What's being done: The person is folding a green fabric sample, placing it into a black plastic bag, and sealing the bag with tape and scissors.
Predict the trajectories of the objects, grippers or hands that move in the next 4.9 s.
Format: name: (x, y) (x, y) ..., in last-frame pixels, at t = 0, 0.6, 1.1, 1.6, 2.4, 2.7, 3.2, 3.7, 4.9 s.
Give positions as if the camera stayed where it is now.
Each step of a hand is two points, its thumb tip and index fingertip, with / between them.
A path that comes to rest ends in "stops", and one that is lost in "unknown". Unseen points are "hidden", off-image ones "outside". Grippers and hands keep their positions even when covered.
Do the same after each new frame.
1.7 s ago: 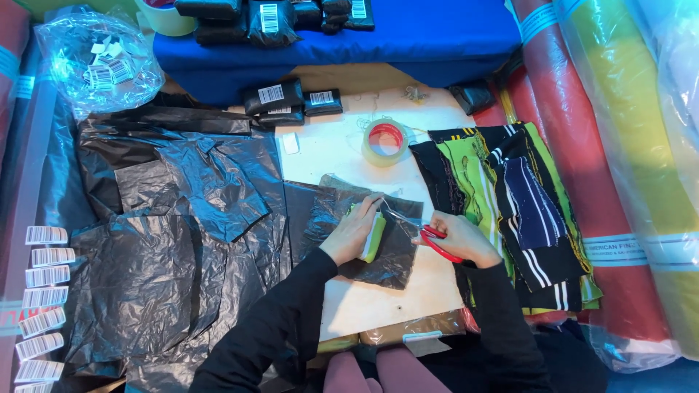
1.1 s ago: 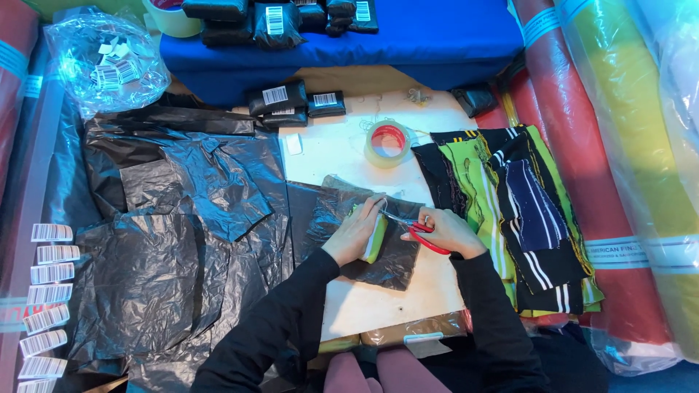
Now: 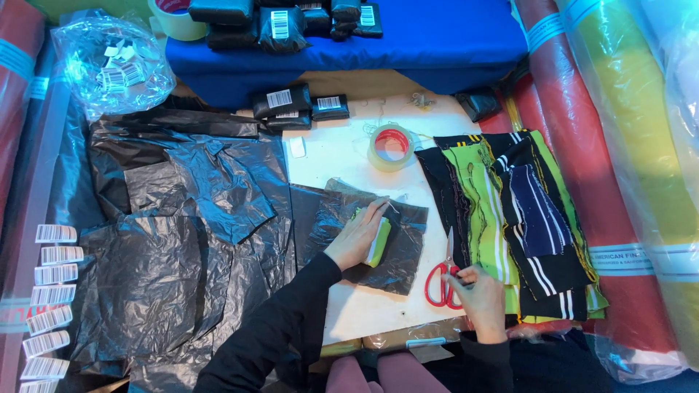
folded green striped fabric: (378, 241) (379, 243) (372, 237) (367, 237) (373, 237) (372, 238) (365, 221) (364, 217) (355, 230)
small black plastic bag: (388, 246) (388, 246) (388, 246) (388, 246) (388, 246) (385, 241) (360, 243) (362, 242) (355, 233)
left hand: (370, 251)/(388, 203) (366, 239)/(393, 203) (368, 239)/(362, 225) (359, 233)/(353, 225) (366, 240)/(363, 232) (369, 234)/(365, 233) (364, 224)/(361, 229) (367, 224)/(362, 225) (333, 219)/(313, 220)
right hand: (444, 276)/(458, 279) (399, 198)/(399, 198) (436, 182)/(434, 173) (365, 248)/(367, 224) (409, 243)/(429, 222) (407, 248)/(417, 225) (369, 235)/(369, 223) (364, 244)/(371, 222) (353, 254)/(366, 211)

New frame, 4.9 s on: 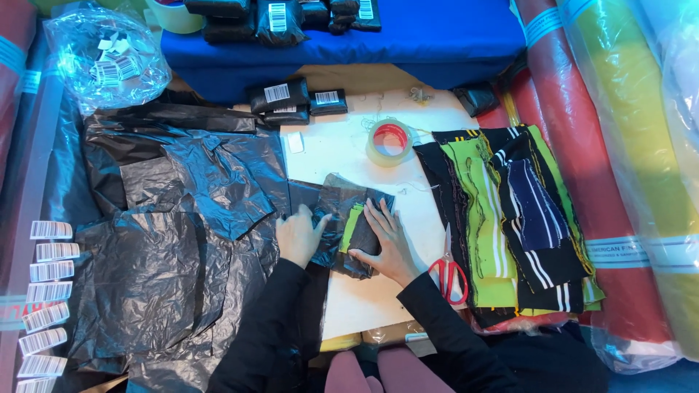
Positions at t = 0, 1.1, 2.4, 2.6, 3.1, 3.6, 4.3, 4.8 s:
left hand: (329, 216)/(309, 217) (353, 227)/(344, 205) (353, 240)/(348, 218) (358, 244)/(349, 241) (365, 229)/(359, 234) (357, 239)/(367, 227) (366, 237)/(365, 215) (368, 238)/(365, 220)
right hand: (349, 250)/(362, 208) (351, 251)/(363, 214) (358, 251)/(364, 209) (359, 257)/(364, 226) (363, 251)/(364, 223) (361, 252)/(369, 226) (357, 252)/(366, 217) (356, 250)/(369, 210)

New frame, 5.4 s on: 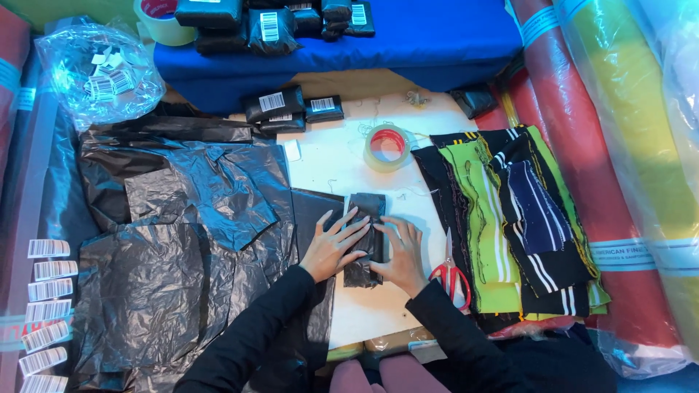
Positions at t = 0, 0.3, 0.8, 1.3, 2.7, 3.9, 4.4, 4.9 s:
left hand: (368, 254)/(371, 227) (368, 255)/(370, 228) (373, 254)/(374, 227) (367, 253)/(367, 220) (374, 261)/(373, 231) (375, 263)/(373, 222) (374, 262)/(368, 207) (376, 269)/(361, 202)
right hand: (370, 262)/(374, 227) (369, 257)/(378, 219) (369, 254)/(378, 219) (367, 250)/(371, 221) (375, 247)/(374, 225) (371, 245)/(378, 224) (367, 253)/(373, 217) (366, 254)/(372, 215)

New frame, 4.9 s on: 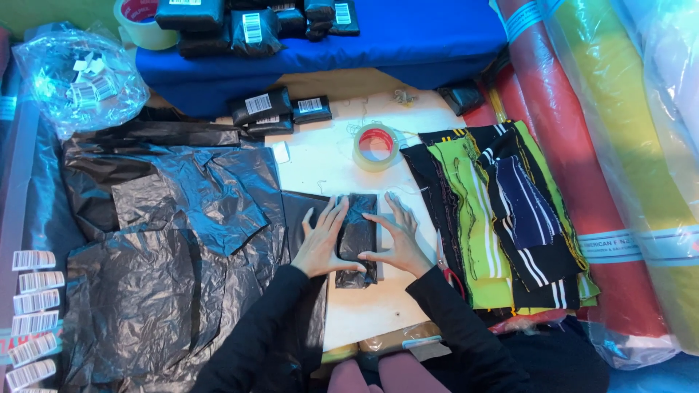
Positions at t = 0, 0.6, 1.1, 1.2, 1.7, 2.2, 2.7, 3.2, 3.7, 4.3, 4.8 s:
left hand: (367, 269)/(351, 202) (365, 265)/(365, 227) (364, 247)/(366, 225) (363, 248)/(365, 223) (364, 252)/(365, 231) (355, 241)/(348, 232) (359, 246)/(359, 226) (363, 254)/(362, 222) (365, 256)/(364, 222) (368, 266)/(363, 222) (368, 267)/(362, 222)
right hand: (357, 254)/(363, 214) (358, 254)/(364, 215) (371, 247)/(376, 223) (369, 248)/(372, 223) (366, 250)/(368, 222) (365, 253)/(366, 221) (366, 253)/(368, 221) (362, 260)/(365, 219) (365, 261)/(371, 227) (366, 264)/(369, 219) (364, 242)/(365, 223)

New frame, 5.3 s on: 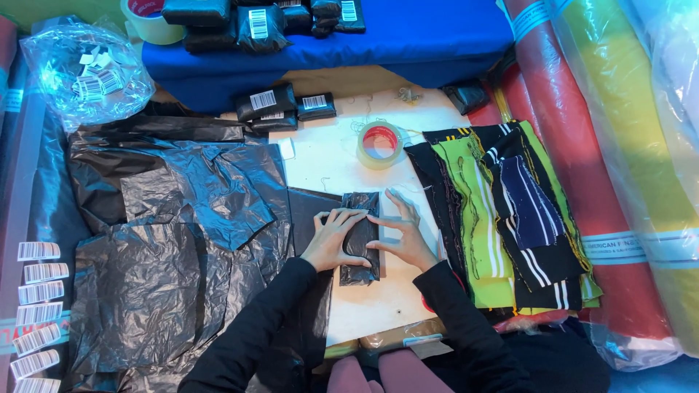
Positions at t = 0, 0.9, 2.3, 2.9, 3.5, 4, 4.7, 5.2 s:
clear tape roll with red core: (380, 145) (380, 146) (373, 157) (375, 163) (375, 181) (386, 180) (383, 164) (383, 165)
right hand: (367, 245)/(367, 218) (397, 141)/(412, 132) (394, 169)/(389, 164) (378, 173)/(380, 164) (379, 213)/(392, 185) (376, 219)/(395, 195) (374, 190)/(372, 170) (375, 190)/(370, 176)

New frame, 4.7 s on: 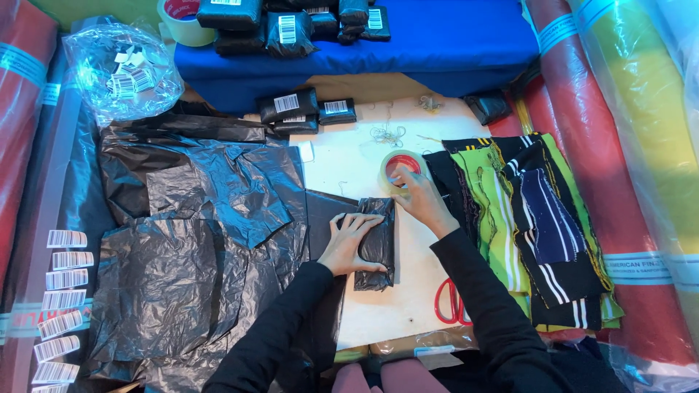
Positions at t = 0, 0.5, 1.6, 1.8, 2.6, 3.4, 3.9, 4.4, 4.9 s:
clear tape roll with red core: (402, 171) (402, 173) (402, 173) (402, 173) (401, 173) (400, 170) (410, 161) (413, 158) (409, 153)
right hand: (390, 197)/(390, 177) (392, 197)/(388, 182) (393, 193)/(389, 191) (391, 191)/(391, 191) (390, 194)/(396, 184) (405, 172)/(410, 175) (421, 155)/(424, 156) (434, 143)/(434, 144) (392, 225)/(395, 216)

